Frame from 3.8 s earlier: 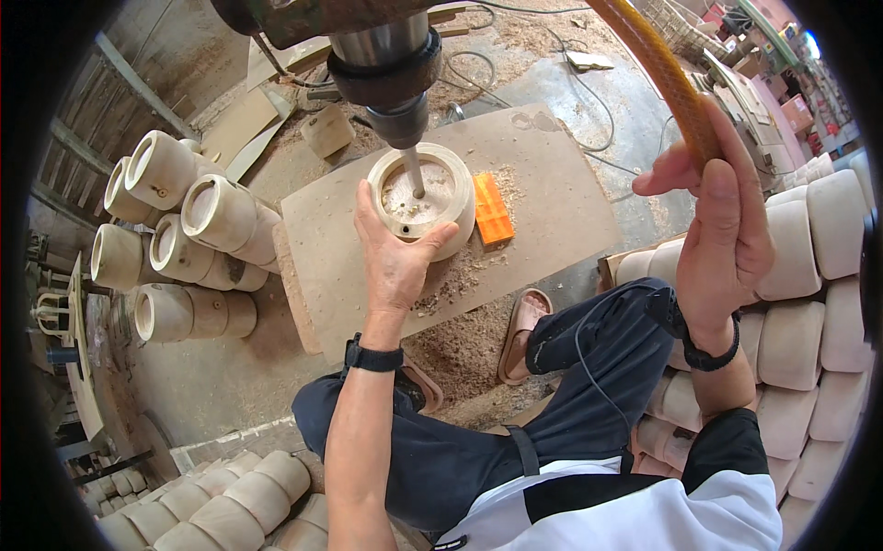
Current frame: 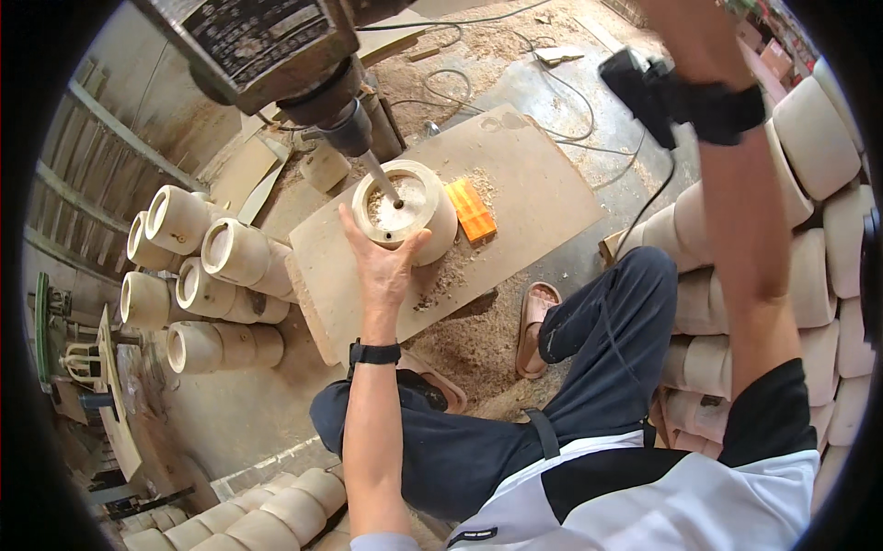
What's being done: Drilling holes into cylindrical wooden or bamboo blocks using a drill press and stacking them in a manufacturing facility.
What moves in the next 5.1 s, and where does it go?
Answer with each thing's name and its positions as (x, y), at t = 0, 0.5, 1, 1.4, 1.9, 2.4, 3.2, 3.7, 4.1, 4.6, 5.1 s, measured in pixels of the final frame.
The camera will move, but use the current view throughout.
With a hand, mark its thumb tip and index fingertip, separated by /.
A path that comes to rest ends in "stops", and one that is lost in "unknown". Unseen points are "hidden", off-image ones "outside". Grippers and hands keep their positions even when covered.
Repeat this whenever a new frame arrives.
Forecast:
hollow cylindrical wooden block: (404, 214) (401, 216) (503, 378) (448, 392) outside hidden hidden hidden hidden hidden hidden
hollow cylindrical wooden block: (236, 252) (236, 252) (236, 252) (236, 252) (236, 252) (236, 252) (236, 252) (236, 252) (236, 252) (234, 249) (227, 290)
left hand: (426, 232)/(343, 205) (434, 252)/(351, 210) (433, 364)/(482, 366) (452, 426)/(393, 408) outside unknown

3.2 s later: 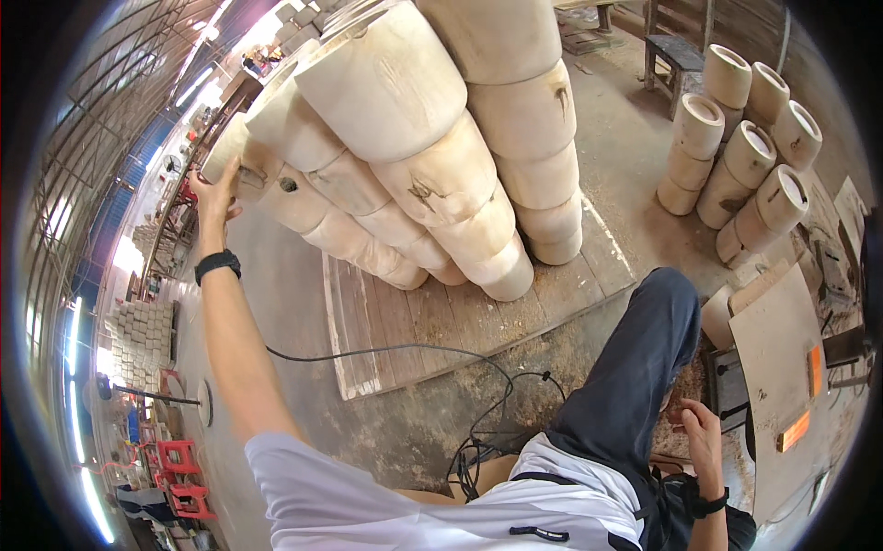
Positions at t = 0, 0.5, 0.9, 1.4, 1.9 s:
hollow cylindrical wooden block: (782, 197) (782, 197) (782, 197) (782, 199) (799, 222)
left hand: (239, 156)/(195, 171) (318, 256)/(322, 269) (704, 257)/(699, 227) (780, 216)/(773, 181) (784, 221)/(782, 187)
right hand: (687, 412)/(678, 404) (680, 415)/(675, 406) (687, 420)/(685, 410) (705, 418)/(701, 410) (755, 408)/(776, 406)

